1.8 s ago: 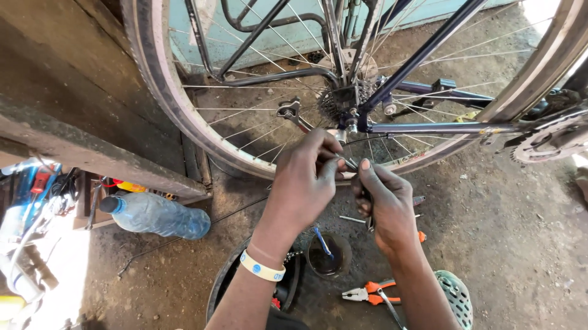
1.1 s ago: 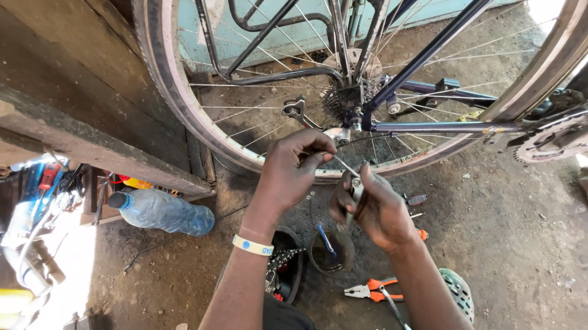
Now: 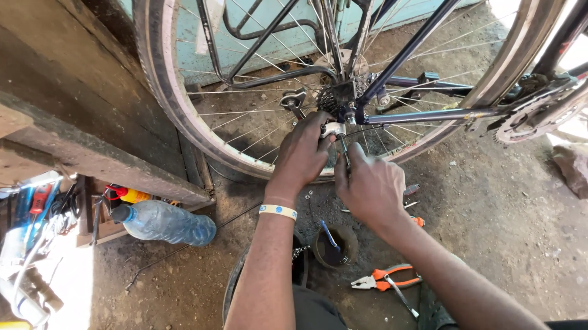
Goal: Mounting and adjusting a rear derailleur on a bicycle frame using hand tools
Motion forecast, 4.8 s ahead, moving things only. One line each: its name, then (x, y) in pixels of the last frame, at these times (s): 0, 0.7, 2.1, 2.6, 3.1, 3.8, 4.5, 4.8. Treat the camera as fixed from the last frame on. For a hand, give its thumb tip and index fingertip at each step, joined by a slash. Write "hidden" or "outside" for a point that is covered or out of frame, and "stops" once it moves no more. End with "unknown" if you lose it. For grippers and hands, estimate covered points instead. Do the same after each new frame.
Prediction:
silver folding hex key multi-tool: (348, 165) (322, 181) (349, 187) (351, 178) (344, 178) (336, 180) (355, 166) (353, 169)
right hand: (340, 158)/(352, 165) (350, 147)/(336, 167) (352, 161)/(335, 167) (358, 157)/(338, 162) (350, 161)/(331, 155) (363, 159)/(330, 171) (349, 151)/(351, 175) (344, 154)/(352, 171)

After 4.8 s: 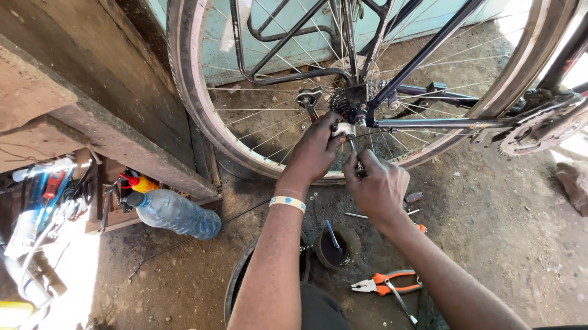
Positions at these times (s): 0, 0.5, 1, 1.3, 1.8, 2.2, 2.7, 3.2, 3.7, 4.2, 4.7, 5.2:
silver folding hex key multi-tool: (361, 169) (358, 166) (388, 151) (376, 150) (381, 141) (351, 164) (360, 163) (360, 162) (363, 164) (358, 164) (363, 163) (359, 170)
left hand: (343, 141)/(343, 127) (341, 140)/(341, 127) (342, 144)/(340, 130) (343, 145)/(342, 129) (341, 144)/(344, 125) (345, 145)/(344, 125) (344, 145)/(346, 126) (343, 146)/(345, 127) (343, 144)/(344, 128) (346, 139)/(344, 127) (348, 136)/(345, 127) (347, 114)/(350, 132)
right hand: (353, 154)/(360, 171) (350, 155)/(364, 165) (368, 166)/(371, 162) (365, 168)/(367, 166) (354, 169)/(368, 156) (358, 184)/(371, 173) (379, 178)/(376, 168) (383, 173)/(376, 161) (365, 173)/(369, 159) (356, 172)/(364, 165) (352, 173)/(364, 167) (348, 184)/(360, 185)

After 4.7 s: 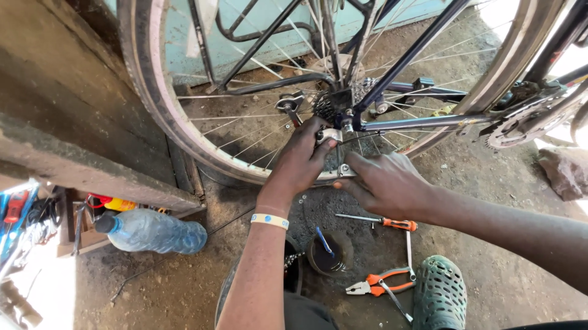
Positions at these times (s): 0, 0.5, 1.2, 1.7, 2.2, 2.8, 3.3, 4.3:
silver folding hex key multi-tool: (349, 171) (346, 175) (334, 183) (331, 181) (330, 183) (326, 181) (339, 178) (423, 133)
left hand: (332, 142)/(328, 133) (330, 119)/(334, 137) (325, 120)/(330, 134) (331, 118)/(334, 126) (332, 125)/(333, 129) (331, 126)/(334, 122) (334, 125)/(336, 127) (332, 133)/(334, 131)
right hand: (338, 182)/(351, 175) (335, 191)/(347, 191) (322, 187)/(327, 190) (317, 188)/(322, 191) (316, 185)/(330, 194) (314, 185)/(328, 194) (323, 186)/(324, 192) (404, 144)/(432, 153)

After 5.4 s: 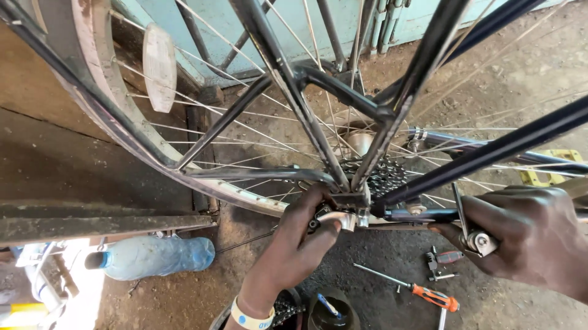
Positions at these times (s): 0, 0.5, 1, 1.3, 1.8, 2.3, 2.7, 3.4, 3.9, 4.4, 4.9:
silver folding hex key multi-tool: (481, 242) (480, 241) (482, 239) (483, 237) (477, 240) (471, 226) (468, 221) (464, 222) stops
silver and black rear derailleur: (322, 216) (326, 216) (326, 215) (324, 216) (331, 220) (325, 224) (320, 224) (321, 224) (321, 227) (319, 237) (328, 231)
left hand: (338, 225)/(331, 192) (332, 223)/(318, 224) (333, 220)/(312, 225) (336, 216)/(331, 202) (342, 231)/(358, 207) (341, 241)/(338, 212) (282, 213)/(282, 177) (309, 248)/(313, 211) (294, 214)/(302, 190) (308, 241)/(318, 215) (320, 238)/(323, 218)
right hand: (445, 234)/(459, 216) (437, 223)/(460, 216) (435, 219)/(451, 213) (434, 220)/(439, 205) (447, 232)/(459, 217) (448, 225)/(460, 216) (437, 230)/(453, 213) (434, 229)/(453, 214) (435, 228)/(453, 214) (434, 230)/(448, 210) (433, 228)/(454, 215)

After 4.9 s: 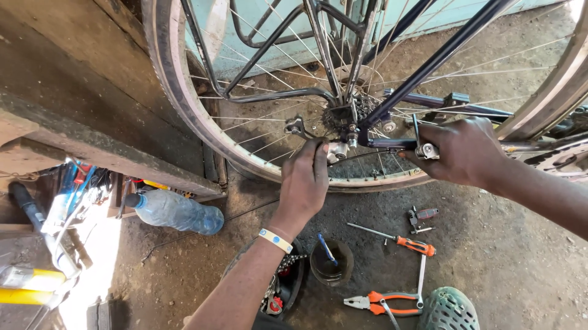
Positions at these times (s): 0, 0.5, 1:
left hand: (324, 147)/(325, 145) (327, 145)/(319, 139) (324, 149)/(335, 157)

